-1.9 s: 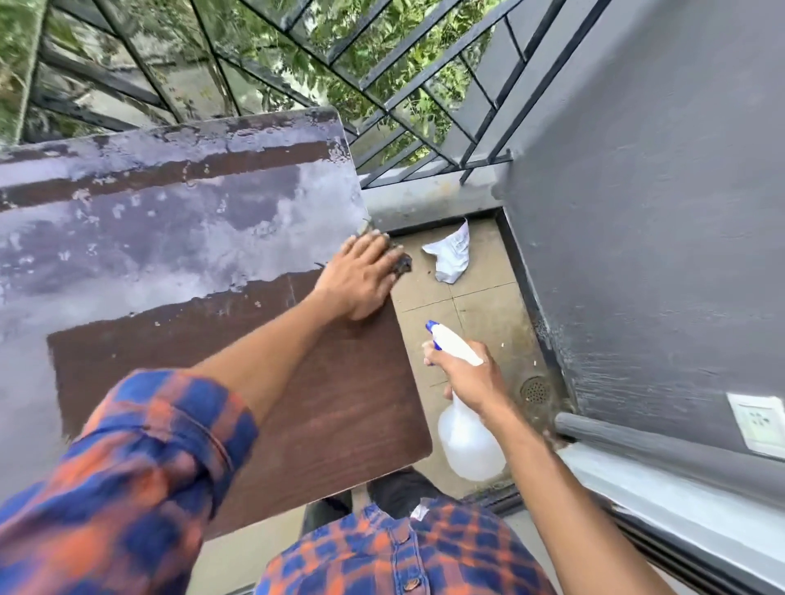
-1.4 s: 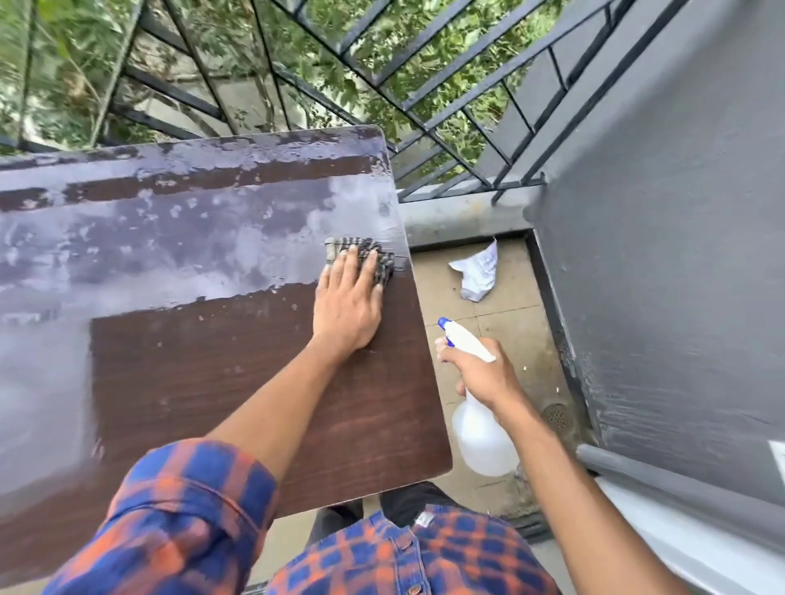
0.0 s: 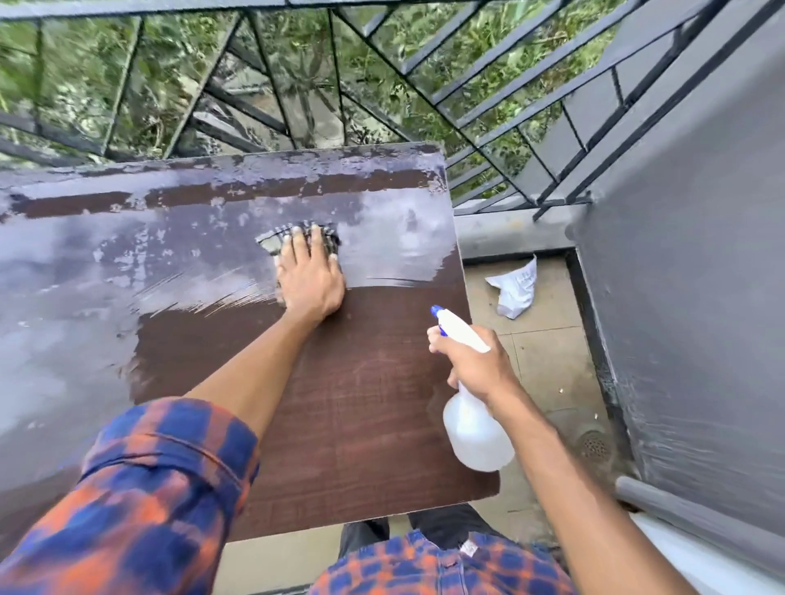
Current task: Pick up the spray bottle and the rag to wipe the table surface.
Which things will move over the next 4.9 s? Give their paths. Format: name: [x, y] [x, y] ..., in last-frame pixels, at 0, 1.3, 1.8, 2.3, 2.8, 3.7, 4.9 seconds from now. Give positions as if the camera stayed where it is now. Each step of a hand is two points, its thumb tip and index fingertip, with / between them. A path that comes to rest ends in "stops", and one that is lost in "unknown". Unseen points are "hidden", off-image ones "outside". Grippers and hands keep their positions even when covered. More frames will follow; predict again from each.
white spray bottle with blue nozzle: [473, 405] [492, 300] [415, 278] [345, 310] [417, 328] [417, 365] [445, 464]
checkered cloth rag: [299, 247] [427, 157] [292, 159] [130, 210] [312, 216] [328, 253] [352, 317]
left hand: [331, 256]/[311, 228] [444, 176]/[440, 154] [301, 168]/[293, 143] [153, 220]/[130, 204] [340, 228]/[327, 201] [337, 279]/[338, 250] [385, 338]/[368, 304]
right hand: [434, 343]/[434, 350] [460, 242]/[458, 246] [370, 215]/[382, 237] [298, 256]/[312, 272] [377, 261]/[386, 281] [382, 300]/[382, 310] [411, 384]/[408, 394]

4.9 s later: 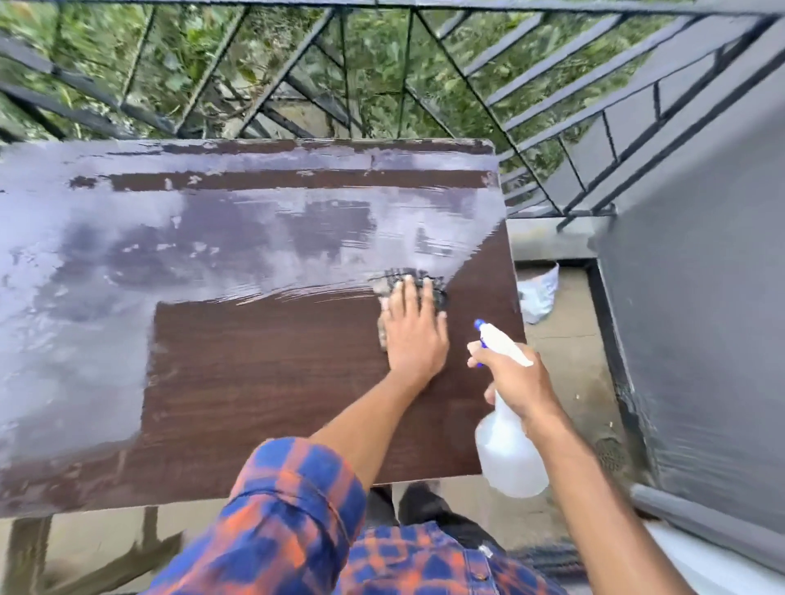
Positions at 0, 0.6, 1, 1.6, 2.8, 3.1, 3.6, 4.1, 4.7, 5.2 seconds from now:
white spray bottle with blue nozzle: [507, 424] [563, 499] [505, 501] [513, 517] [553, 440] [520, 357] [496, 300] [440, 301] [414, 339] [486, 365]
checkered cloth rag: [410, 293] [491, 351] [328, 359] [263, 442] [513, 323] [498, 223] [493, 156] [361, 142] [256, 182] [470, 210]
left hand: [440, 314]/[425, 282] [501, 398]/[513, 363] [345, 384]/[331, 350] [310, 429]/[267, 426] [522, 372]/[529, 336] [508, 253]/[510, 224] [500, 172]/[499, 148] [369, 154]/[361, 128] [296, 187]/[263, 171] [490, 238]/[486, 208]
right hand: [474, 351]/[471, 360] [527, 417]/[527, 425] [453, 433]/[451, 441] [460, 448]/[457, 458] [531, 366]/[527, 375] [505, 288]/[500, 301] [489, 242]/[485, 253] [421, 246]/[421, 257] [391, 286]/[387, 288] [474, 297]/[472, 304]

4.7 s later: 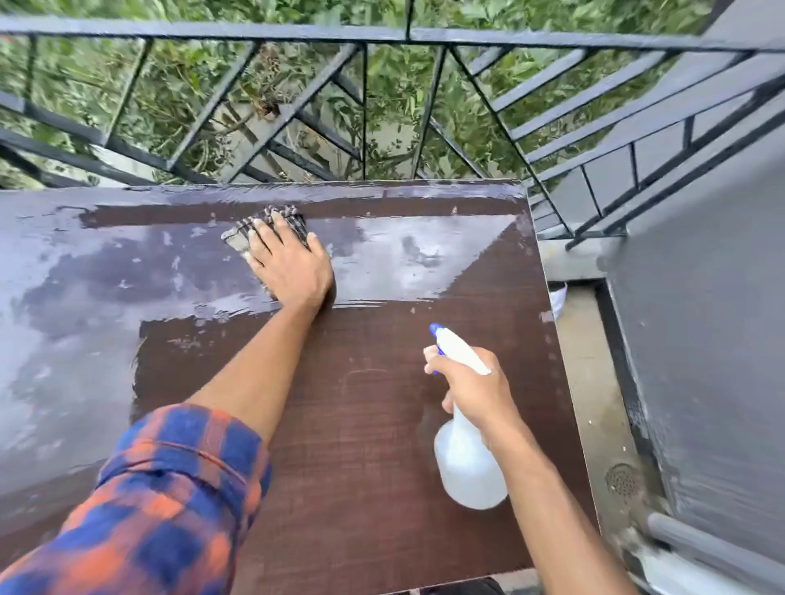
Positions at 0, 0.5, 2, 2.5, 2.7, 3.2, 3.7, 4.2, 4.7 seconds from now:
white spray bottle with blue nozzle: [466, 434] [548, 461] [499, 486] [634, 551] [671, 585] outside outside outside outside
checkered cloth rag: [266, 234] [503, 260] [256, 378] [515, 352] [557, 377] [440, 401] [257, 510] [462, 472] [570, 503]
left hand: [311, 239]/[273, 220] [527, 292]/[520, 256] [310, 373]/[270, 358] [543, 390]/[532, 347] [576, 427]/[575, 384] [459, 433]/[445, 389] [307, 501]/[257, 493] [514, 497]/[480, 453] [589, 576]/[596, 521]
right hand: [433, 367]/[430, 372] [526, 375]/[524, 384] [452, 416]/[453, 425] [592, 456]/[593, 464] [633, 493]/[624, 482] [568, 525]/[574, 537] [510, 548]/[504, 551] [575, 547]/[568, 548] outside

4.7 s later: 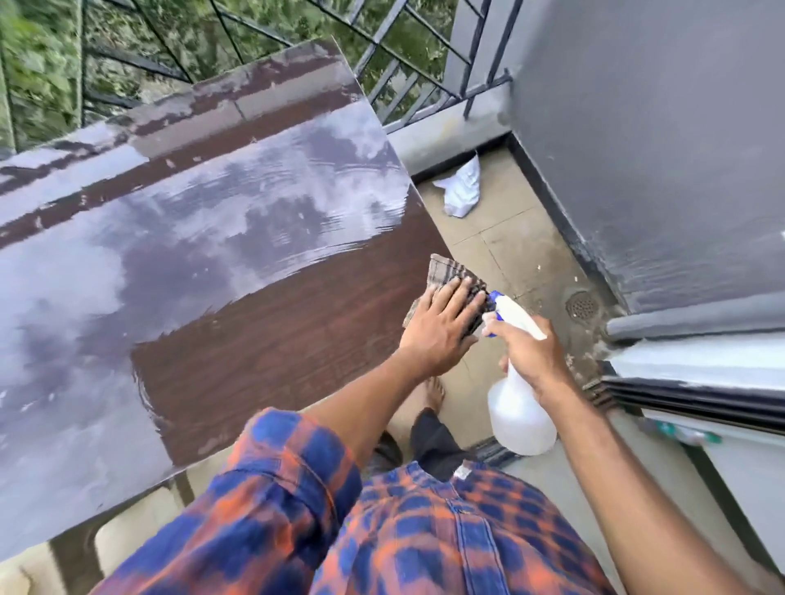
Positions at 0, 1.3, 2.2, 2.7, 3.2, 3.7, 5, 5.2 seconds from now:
white spray bottle with blue nozzle: [519, 390] [278, 448] [187, 339] [88, 287] [20, 288] outside [12, 426] [40, 433]
checkered cloth rag: [449, 290] [171, 433] [103, 256] [58, 156] outside outside outside outside
left hand: [476, 336]/[474, 295] [202, 441]/[178, 418] [135, 263]/[111, 240] [83, 165]/[66, 139] outside outside outside outside
right hand: [486, 324]/[486, 330] [198, 433]/[220, 431] [118, 307]/[148, 315] [41, 239]/[60, 251] outside outside outside outside

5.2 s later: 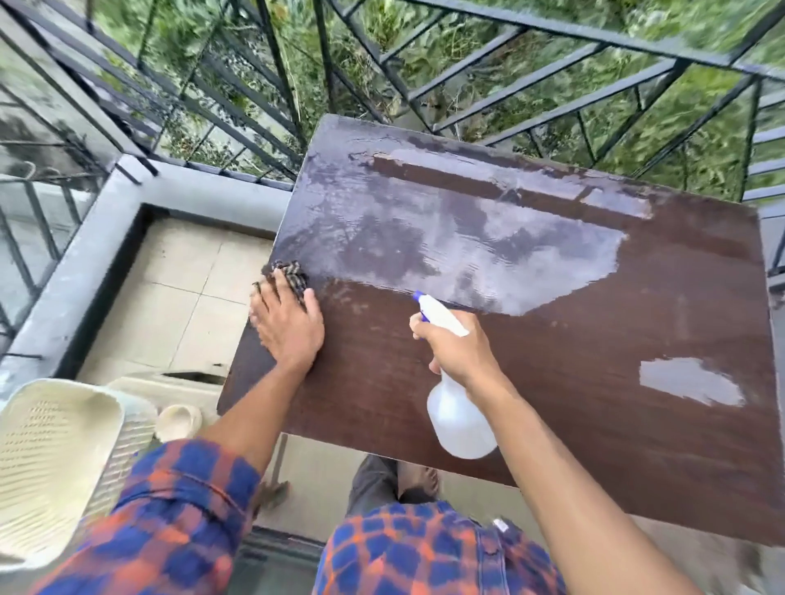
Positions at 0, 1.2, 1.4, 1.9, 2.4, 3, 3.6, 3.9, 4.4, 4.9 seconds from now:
white spray bottle with blue nozzle: [456, 393] [440, 514] [395, 509] [391, 524] [498, 539] [553, 499] [550, 367] [557, 311] [599, 360] [624, 448]
checkered cloth rag: [283, 283] [286, 349] [257, 369] [265, 395] [419, 427] [435, 385] [478, 232] [502, 171] [562, 198] [548, 373]
left hand: [308, 295]/[276, 278] [307, 372]/[291, 337] [280, 391]/[257, 360] [315, 406]/[278, 384] [451, 468]/[435, 418] [468, 415]/[447, 375] [503, 256]/[490, 223] [525, 194]/[513, 165] [568, 224]/[573, 199] [556, 424]/[572, 393]
right hand: [418, 328]/[417, 334] [399, 438]/[406, 447] [354, 436]/[352, 438] [360, 448]/[359, 453] [473, 454]/[467, 454] [523, 425]/[516, 429] [530, 302]/[526, 314] [544, 248]/[541, 263] [592, 301]/[587, 308] [608, 377]/[604, 385]

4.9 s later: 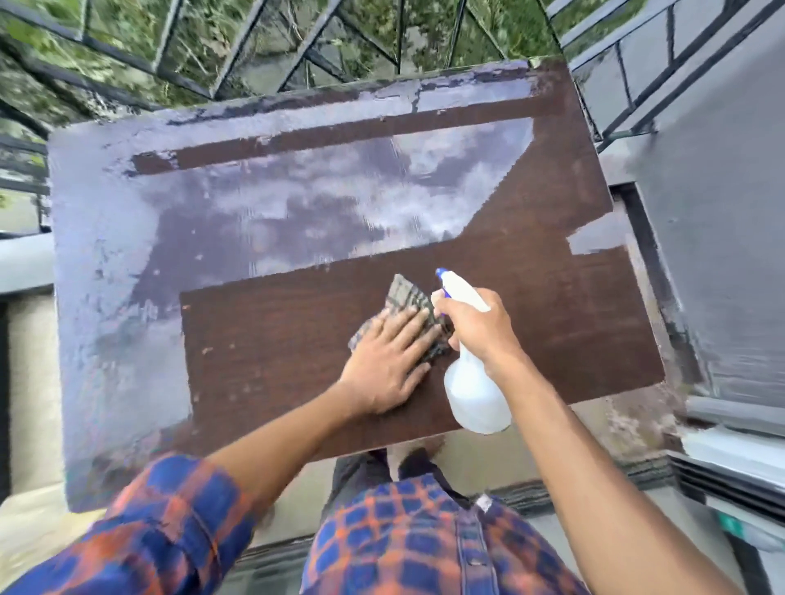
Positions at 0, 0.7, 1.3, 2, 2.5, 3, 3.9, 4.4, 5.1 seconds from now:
white spray bottle with blue nozzle: [471, 368] [547, 429] [509, 312] [542, 288] [618, 392] [603, 345] [672, 351] [707, 444] [546, 445]
checkered cloth rag: [402, 317] [463, 383] [426, 153] [465, 118] [550, 341] [563, 209] [607, 207] [624, 352] [445, 394]
left hand: [425, 364]/[432, 326] [471, 425]/[488, 393] [434, 180]/[433, 151] [483, 151]/[481, 122] [568, 399]/[576, 371] [571, 248]/[581, 217] [628, 246]/[628, 226] [619, 412]/[638, 378] [435, 449]/[464, 407]
right hand: [438, 304]/[439, 314] [513, 356]/[511, 364] [481, 246]/[478, 259] [520, 230]/[516, 228] [597, 320]/[589, 317] [583, 280]/[581, 289] [658, 287]/[651, 283] [692, 366]/[686, 361] [515, 380]/[509, 378]

